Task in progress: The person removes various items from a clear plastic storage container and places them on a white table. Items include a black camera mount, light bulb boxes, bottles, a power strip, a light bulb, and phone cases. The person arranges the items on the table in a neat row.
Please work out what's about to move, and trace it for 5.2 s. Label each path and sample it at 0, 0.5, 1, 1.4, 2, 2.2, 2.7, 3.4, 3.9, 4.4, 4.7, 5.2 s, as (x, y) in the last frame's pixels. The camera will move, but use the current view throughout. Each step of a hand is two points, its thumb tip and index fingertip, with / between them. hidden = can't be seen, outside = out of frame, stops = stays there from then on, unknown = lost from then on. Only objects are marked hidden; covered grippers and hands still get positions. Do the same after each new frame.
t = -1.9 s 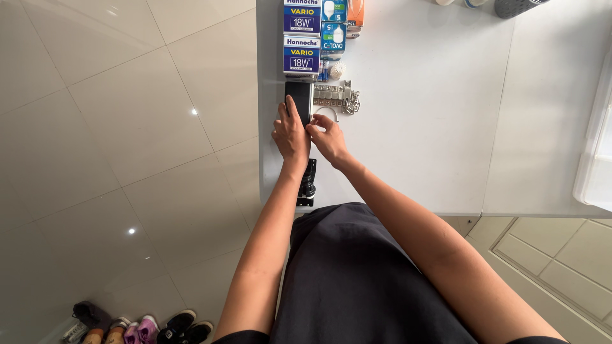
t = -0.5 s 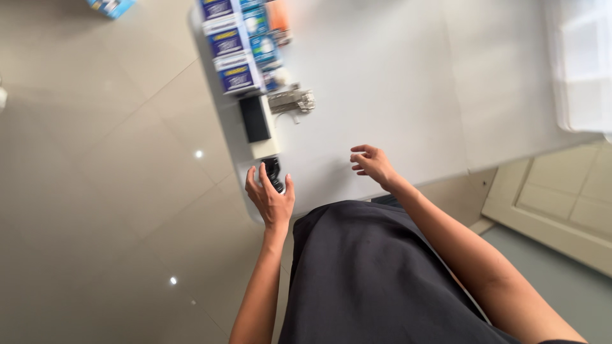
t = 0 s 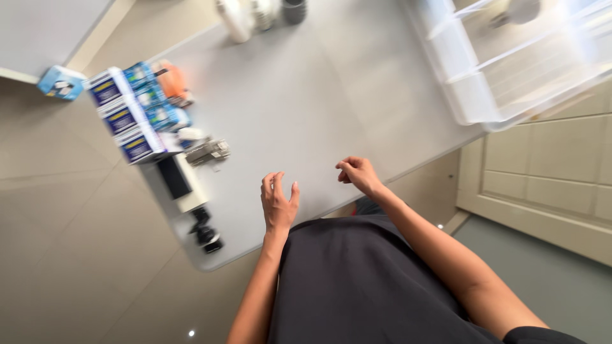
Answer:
large white light bulb: (519, 11) (519, 11) (519, 11) (519, 11) (519, 11) (530, 15) (515, 11) (539, 21) (525, 64) (506, 77) (485, 89) (394, 139)
left hand: (295, 184)/(283, 173) (400, 162)/(391, 150) (394, 160)/(387, 148) (397, 146)/(389, 135) (450, 115)/(437, 108) (456, 121)/(443, 115) (458, 128)/(445, 122) (522, 90)/(493, 86) (565, 58)/(497, 55) (541, 70)/(478, 71) (518, 84)/(456, 86) (415, 140)/(373, 135)
right hand: (341, 163)/(337, 167) (433, 148)/(425, 152) (446, 152)/(438, 156) (476, 134)/(465, 125) (545, 26)/outside (542, 29)/outside (537, 31)/outside (561, 48)/(543, 20) (565, 79)/(528, 59) (551, 86)/(509, 71) (528, 98)/(493, 80) (420, 152)/(401, 132)

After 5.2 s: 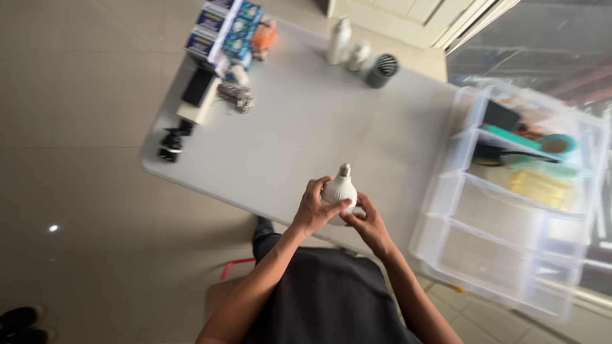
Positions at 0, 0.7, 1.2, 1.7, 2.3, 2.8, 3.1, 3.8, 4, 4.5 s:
large white light bulb: (339, 193) (239, 170) (219, 138) (217, 121) (210, 123) (216, 127) stops
yellowed clear phone case: (540, 188) (540, 188) (540, 188) (540, 188) (540, 188) (540, 188) (540, 188) (540, 188) (540, 188) (563, 197)
left hand: (349, 202)/(329, 178) (226, 161)/(227, 156) (218, 142)/(202, 130) (220, 125)/(200, 114) (213, 137)/(190, 115) (207, 136)/(184, 112) (235, 151)/(228, 129) (377, 207)/(381, 189) (408, 220)/(409, 204) (419, 224)/(418, 215)
right hand: (342, 212)/(348, 193) (226, 178)/(247, 168) (224, 182)/(243, 171) (225, 183)/(240, 176) (234, 185)/(248, 180) (252, 193)/(264, 189) (279, 196)/(292, 193) (458, 220)/(460, 217) (537, 215)/(541, 213) (566, 195)/(566, 197)

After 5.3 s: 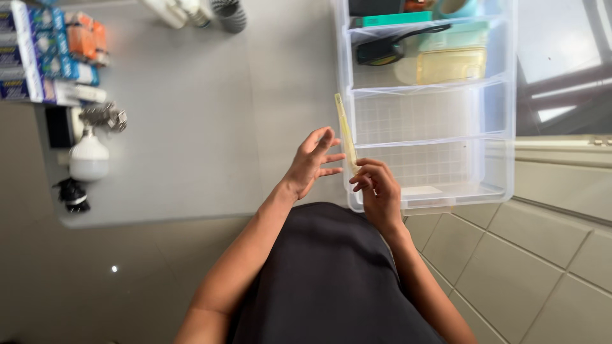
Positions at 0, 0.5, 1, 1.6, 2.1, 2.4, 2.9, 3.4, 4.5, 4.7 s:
yellowed clear phone case: (345, 132) (263, 150) (204, 164) (183, 175) (166, 186) (171, 188) (186, 193) (173, 173) (143, 164) (139, 163)
left hand: (327, 132)/(329, 130) (220, 164)/(230, 145) (152, 182)/(154, 171) (124, 203)/(140, 179) (105, 217)/(124, 190) (112, 215)/(125, 197) (138, 211)/(136, 201) (152, 214)/(99, 203) stops
right hand: (362, 174)/(359, 171) (258, 188)/(264, 168) (171, 203)/(178, 190) (135, 224)/(154, 199) (115, 238)/(146, 199) (127, 238)/(155, 197) (164, 222)/(171, 211) (152, 203)/(161, 191) (132, 198)/(120, 175) (129, 199)/(116, 175)

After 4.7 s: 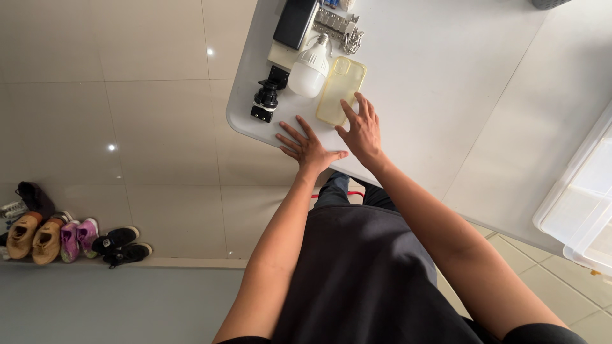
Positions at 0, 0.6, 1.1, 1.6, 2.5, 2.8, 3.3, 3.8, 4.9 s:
yellowed clear phone case: (341, 91) (352, 99) stops
yellowed clear phone case: outside outside outside outside outside outside outside (595, 210) (397, 151)
left hand: (348, 154)/(294, 117) (347, 153)/(293, 117) (364, 155)/(334, 127) (499, 178)/(501, 161) outside outside outside outside/(581, 186) (377, 185)/(375, 163)
right hand: (337, 131)/(342, 100) (359, 147)/(371, 114) (455, 189)/(488, 168) (607, 202)/outside outside outside outside (610, 276)/outside (402, 177)/(401, 161)

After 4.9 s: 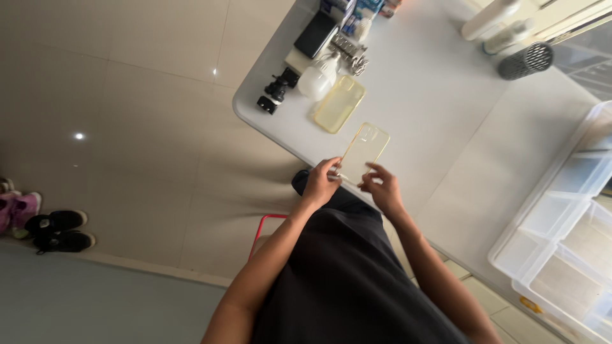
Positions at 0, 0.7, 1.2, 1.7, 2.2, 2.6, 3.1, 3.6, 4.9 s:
yellowed clear phone case: (362, 154) (337, 106) (338, 100) (337, 99) (335, 104) stops
left hand: (340, 178)/(341, 157) (316, 133)/(317, 115) (315, 124)/(312, 108) (316, 123)/(313, 108) (304, 146)/(301, 131) (338, 169)/(337, 158) (414, 191)/(417, 181) (517, 221)/(518, 212) (600, 252)/(602, 244)
right hand: (362, 176)/(364, 163) (342, 130)/(349, 120) (338, 120)/(346, 111) (338, 118)/(346, 112) (344, 131)/(352, 124) (377, 166)/(386, 157) (441, 208)/(448, 201) (537, 241)/(537, 232) outside

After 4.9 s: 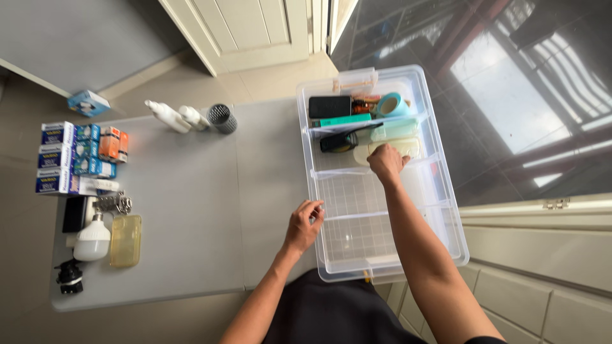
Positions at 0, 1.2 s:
clear phone case: (397, 150) (262, 211)
left hand: (323, 211)/(323, 203) (257, 221)/(256, 206)
right hand: (373, 158)/(374, 156) (255, 248)/(252, 240)

